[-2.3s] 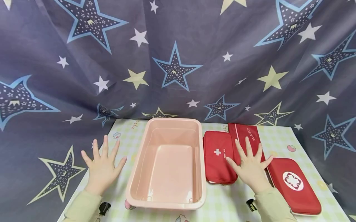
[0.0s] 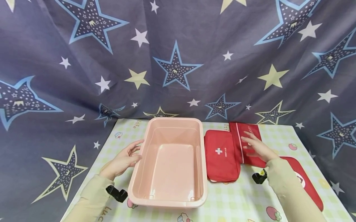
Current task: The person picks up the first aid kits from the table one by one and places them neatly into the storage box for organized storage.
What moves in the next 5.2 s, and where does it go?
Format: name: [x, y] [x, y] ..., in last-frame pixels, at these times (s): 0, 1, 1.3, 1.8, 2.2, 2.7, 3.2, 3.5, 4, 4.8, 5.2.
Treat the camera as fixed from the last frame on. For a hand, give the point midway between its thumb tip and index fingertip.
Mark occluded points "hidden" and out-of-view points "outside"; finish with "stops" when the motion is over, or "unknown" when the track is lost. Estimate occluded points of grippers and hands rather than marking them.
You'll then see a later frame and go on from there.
soft red first aid pouch with white cross: [221, 155] [221, 155] [221, 155] [221, 155] [221, 155] [221, 155] [219, 155] [219, 155] [219, 156] [214, 157] [213, 157]
right hand: [236, 134] [220, 151] [218, 153] [218, 155] [218, 155] [217, 154] [217, 155] [215, 155] [217, 154] [212, 155] [212, 154]

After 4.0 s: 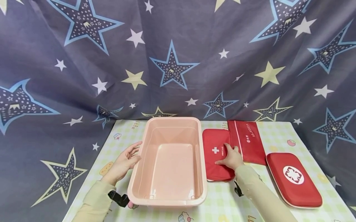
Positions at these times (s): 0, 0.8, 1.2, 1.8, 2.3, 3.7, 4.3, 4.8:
soft red first aid pouch with white cross: [217, 154] [213, 156] [212, 156] [211, 155] [212, 156] [222, 148] [225, 140] [224, 133]
right hand: [216, 152] [211, 154] [211, 153] [211, 153] [212, 153] [225, 144] [228, 137] [228, 131]

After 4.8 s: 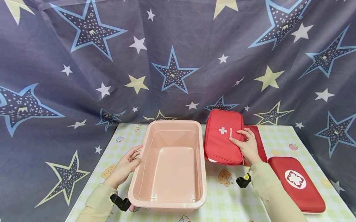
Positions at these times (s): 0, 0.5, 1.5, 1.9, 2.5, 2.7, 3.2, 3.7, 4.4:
soft red first aid pouch with white cross: [225, 136] [223, 133] [215, 124] [200, 122] [180, 126] [174, 133] [167, 146] [167, 149] [166, 160]
right hand: [228, 134] [227, 129] [219, 120] [205, 117] [185, 120] [180, 125] [171, 135] [170, 138] [163, 147]

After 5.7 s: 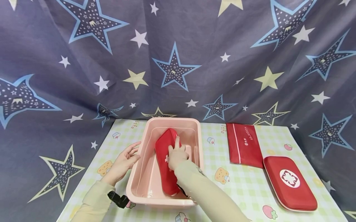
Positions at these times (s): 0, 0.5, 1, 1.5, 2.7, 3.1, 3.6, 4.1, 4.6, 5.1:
soft red first aid pouch with white cross: [169, 162] [166, 165] [167, 166] [166, 166] stops
right hand: [166, 155] [165, 161] [166, 161] [165, 161] [164, 165] [162, 165] [156, 158] [151, 155] [153, 139] [161, 130]

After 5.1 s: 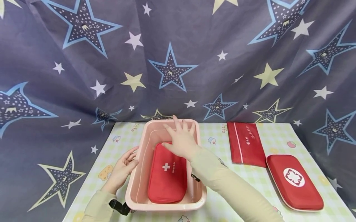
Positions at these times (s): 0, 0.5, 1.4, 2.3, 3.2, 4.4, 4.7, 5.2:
right hand: [159, 133] [174, 129] [205, 140] [240, 145] [274, 161] [285, 172] [283, 170] [281, 170]

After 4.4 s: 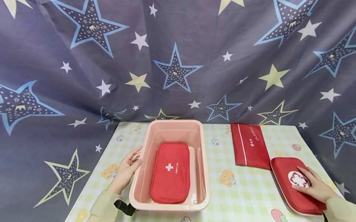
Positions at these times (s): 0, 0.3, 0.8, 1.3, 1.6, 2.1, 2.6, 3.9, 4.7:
hard red first aid case with round white emblem: [300, 184] [298, 183] [294, 181] [295, 183] [294, 183] [293, 184] [292, 185] [271, 167] [252, 158]
right hand: [289, 174] [288, 173] [286, 172] [289, 173] [287, 173] [287, 174] [287, 176] [269, 158] [250, 153]

